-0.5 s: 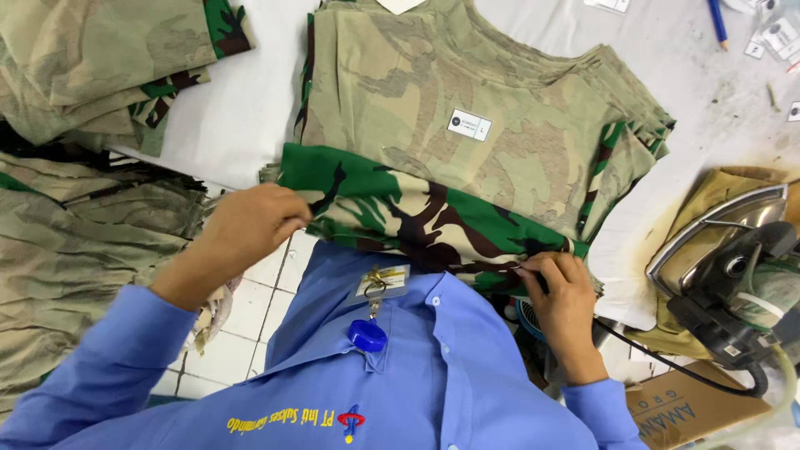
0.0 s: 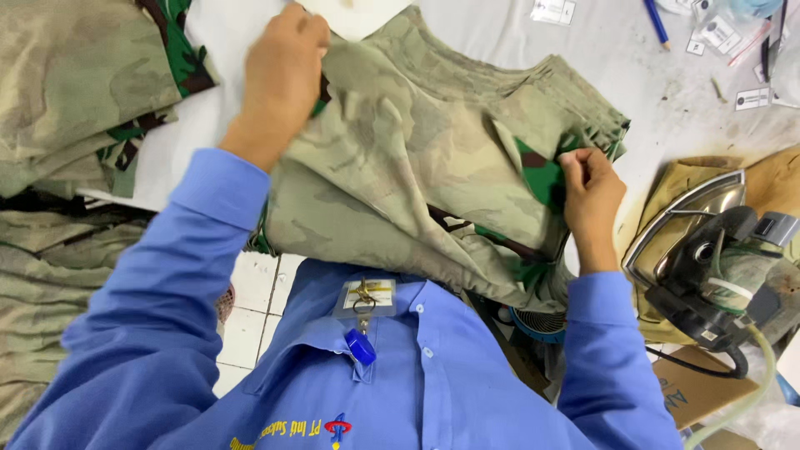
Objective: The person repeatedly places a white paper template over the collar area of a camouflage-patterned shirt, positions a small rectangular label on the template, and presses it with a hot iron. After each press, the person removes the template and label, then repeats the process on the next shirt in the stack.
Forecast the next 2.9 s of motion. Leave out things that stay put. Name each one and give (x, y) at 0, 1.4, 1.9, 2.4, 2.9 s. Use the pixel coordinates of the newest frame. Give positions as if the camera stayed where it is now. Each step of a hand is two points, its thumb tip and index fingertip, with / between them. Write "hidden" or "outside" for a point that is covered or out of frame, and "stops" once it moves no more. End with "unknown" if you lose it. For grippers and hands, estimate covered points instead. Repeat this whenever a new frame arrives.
white paper collar template: (358, 15) (358, 15) outside (439, 159) (429, 162)
camouflage shirt panel: (419, 181) (418, 158) (433, 145) (434, 162) (434, 162)
left hand: (318, 53)/(319, 47) (329, 7)/outside outside (383, 72)/(374, 70) (433, 139)/(426, 94)
right hand: (567, 158)/(567, 164) (524, 125)/(539, 100) (404, 182)/(405, 190) (542, 144)/(557, 163) (583, 72)/(597, 76)

